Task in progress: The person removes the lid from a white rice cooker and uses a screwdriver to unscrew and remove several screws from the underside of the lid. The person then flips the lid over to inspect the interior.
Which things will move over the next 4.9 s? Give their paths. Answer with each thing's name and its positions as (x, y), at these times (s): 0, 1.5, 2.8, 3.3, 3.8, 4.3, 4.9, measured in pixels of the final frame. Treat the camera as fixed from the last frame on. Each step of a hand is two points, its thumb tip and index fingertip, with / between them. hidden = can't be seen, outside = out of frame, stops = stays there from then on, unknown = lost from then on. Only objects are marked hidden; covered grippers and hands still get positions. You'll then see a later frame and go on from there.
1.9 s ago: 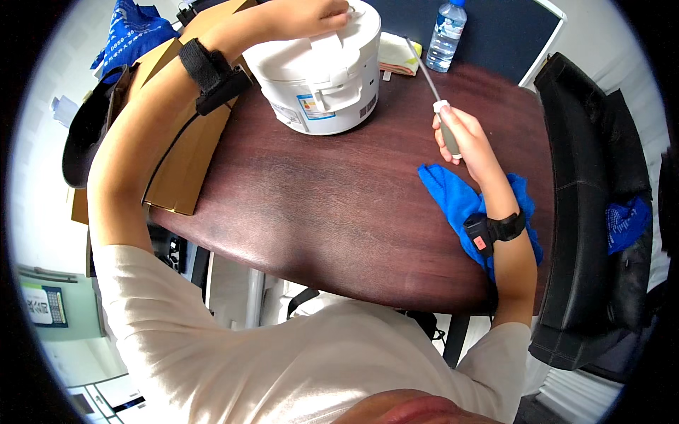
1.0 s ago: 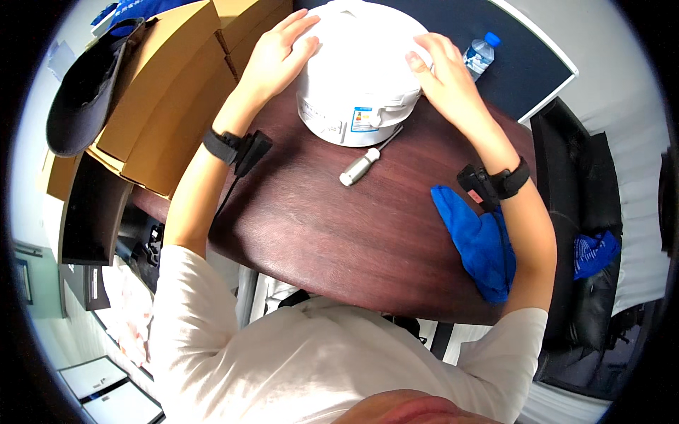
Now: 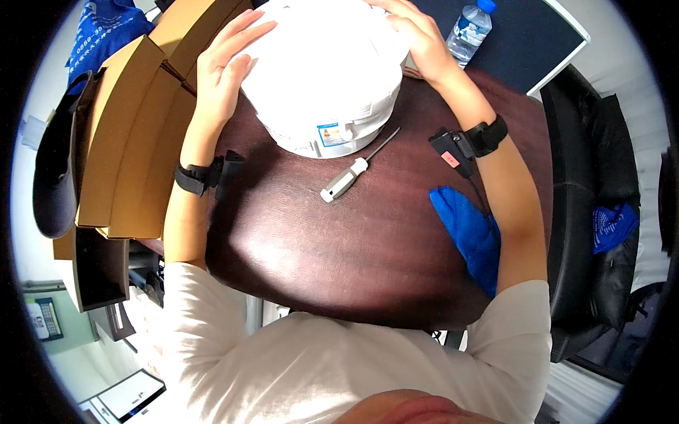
white rice cooker body: (324, 125) (332, 124) (322, 135) (290, 163) (283, 167) (290, 154) (271, 160)
white rice cooker lid: (324, 58) (329, 47) (321, 52) (281, 79) (279, 79) (293, 72) (279, 75)
left hand: (247, 58)/(272, 24) (272, 68)/(281, 27) (252, 50)/(253, 19) (181, 51)/(218, 11) (253, 103)/(246, 30) (283, 133)/(235, 37) (283, 130)/(236, 35)
right hand: (390, 17)/(369, 0) (370, 7)/outside (369, 37)/outside (322, 104)/(329, 45) (337, 94)/(336, 66) (252, 48)/(298, 45) (255, 31)/(297, 39)

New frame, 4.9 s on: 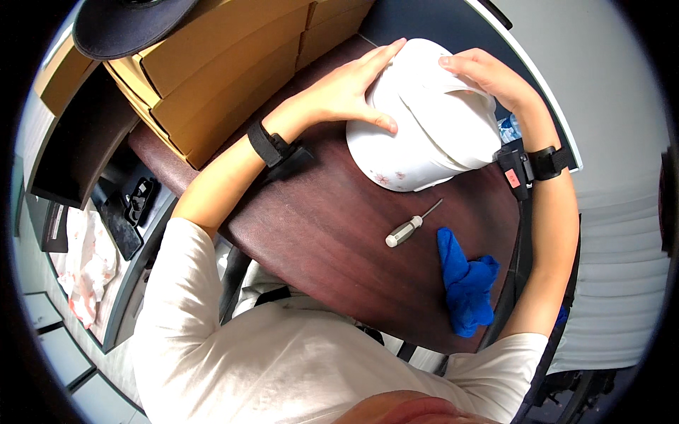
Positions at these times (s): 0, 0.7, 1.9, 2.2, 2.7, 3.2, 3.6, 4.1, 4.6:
white rice cooker body: (401, 153) (415, 163) (415, 160) (431, 172) (432, 178) (438, 177) (439, 177) (455, 147) (455, 147)
white rice cooker lid: (440, 104) (448, 109) (453, 111) (463, 114) (455, 108) (457, 114) (452, 105) (445, 97) (423, 81)
screwdriver with gray and white handle: (416, 222) (416, 222) (416, 222) (416, 222) (416, 222) (416, 222) (401, 223) (428, 204) (425, 202)
left hand: (396, 134)/(402, 42) (432, 130)/(415, 59) (409, 77)/(394, 36) (440, 148)/(465, 86) (439, 165)/(468, 151) (425, 119)/(411, 86) (415, 137)/(437, 97) (415, 118)/(422, 80) (408, 49)/(437, 60)
right hand: (438, 62)/(438, 81) (431, 82)/(431, 76) (433, 95)/(437, 74) (470, 81)/(471, 56) (479, 120)/(479, 119) (452, 182)/(452, 186) (397, 207)/(415, 225) (420, 206)/(421, 205) (418, 203)/(417, 199)

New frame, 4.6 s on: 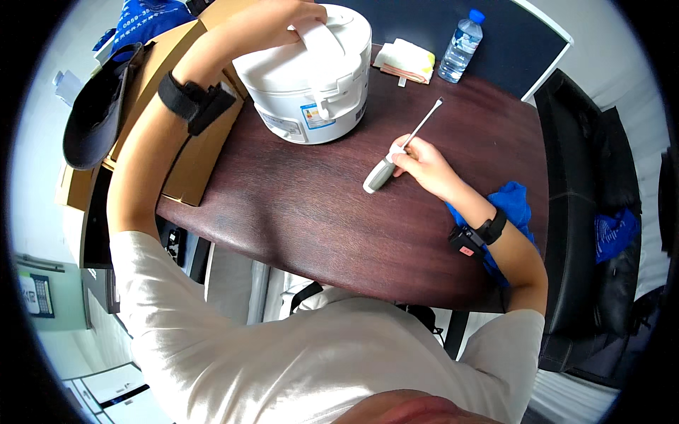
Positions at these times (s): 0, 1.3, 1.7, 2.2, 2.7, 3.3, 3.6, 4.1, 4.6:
white rice cooker lid: (306, 48) (393, 123) (453, 143) (393, 182) (376, 190) (374, 195) (372, 188) (371, 178) (370, 174)
screwdriver with gray and white handle: (397, 152) (492, 167) (513, 174) (476, 188) (457, 167) (445, 163) (451, 165) (454, 164) (444, 178)
left hand: (289, 31)/(322, 20) (384, 87)/(393, 85) (428, 115)/(430, 106) (384, 141)/(412, 154) (335, 126)/(373, 142) (338, 155)/(371, 150) (336, 162)/(374, 144) (340, 175)/(371, 132) (345, 175)/(362, 124)
right hand: (390, 155)/(390, 152) (490, 165)/(478, 160) (507, 180)/(500, 163) (475, 201)/(479, 179) (459, 179)/(461, 160) (452, 175)/(447, 152) (459, 180)/(451, 154) (460, 179)/(453, 153) (442, 194)/(448, 176)

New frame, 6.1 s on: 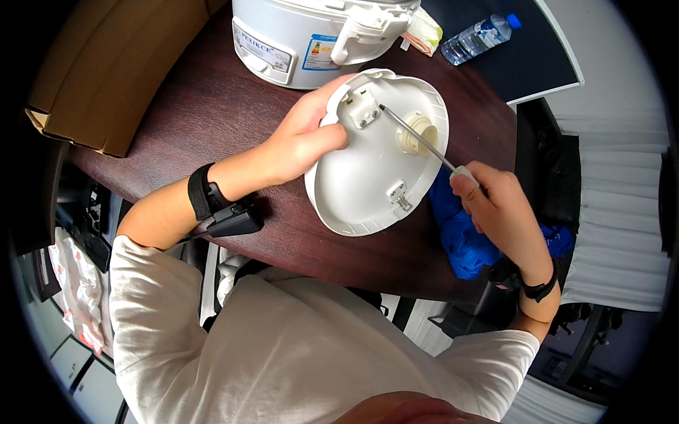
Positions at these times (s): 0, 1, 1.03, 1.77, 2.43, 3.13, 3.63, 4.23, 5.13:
screwdriver with gray and white handle: (458, 173) (447, 185) (449, 184) (451, 186) (464, 150) (448, 183) (448, 189) (484, 135) (436, 202)
right hand: (453, 179)/(465, 194) (438, 192)/(461, 204) (438, 192)/(464, 201) (450, 187)/(460, 218) (460, 167)/(482, 161) (440, 191)/(459, 203) (437, 197)/(462, 214) (490, 144)/(507, 133) (424, 214)/(445, 228)

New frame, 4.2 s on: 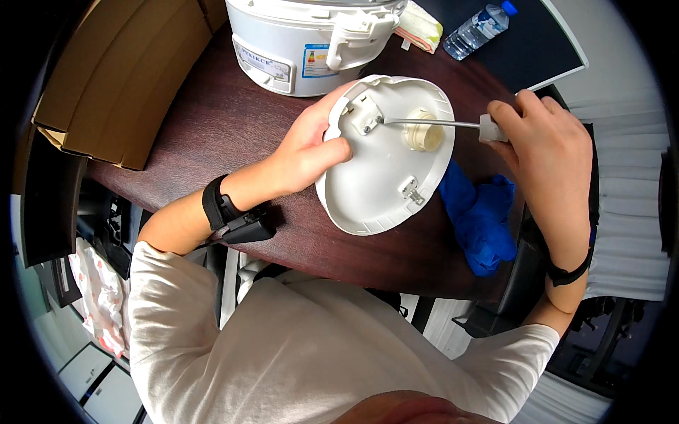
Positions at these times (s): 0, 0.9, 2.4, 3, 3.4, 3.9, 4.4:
white rice cooker lid: (386, 154) (386, 154) (382, 139) (382, 140) (380, 139) (381, 137) (373, 120)
screwdriver with gray and white handle: (484, 127) (441, 199) (433, 190) (464, 128) (434, 187) (430, 192) (432, 172)
right hand: (491, 136)/(507, 124) (429, 211)/(453, 225) (421, 206)/(440, 218) (481, 135)/(488, 127) (425, 193)/(434, 218) (418, 202)/(434, 228) (430, 186)/(449, 189)

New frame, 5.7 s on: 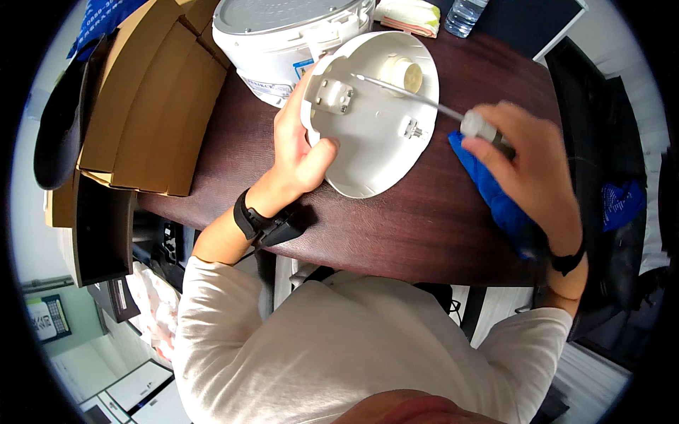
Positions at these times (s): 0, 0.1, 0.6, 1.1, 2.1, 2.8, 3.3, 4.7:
white rice cooker lid: (371, 112) (371, 112) (370, 113) (373, 114) (369, 112) (368, 111) (360, 104) (360, 102)
screwdriver with gray and white handle: (469, 122) (453, 152) (442, 151) (450, 142) (432, 166) (436, 193) (440, 162) (427, 167)
right hand: (468, 145)/(477, 131) (450, 171)/(456, 156) (439, 168)/(446, 149) (449, 162)/(458, 138) (433, 169)/(430, 189) (438, 197)/(434, 219) (435, 185)/(456, 169) (421, 184)/(438, 181)

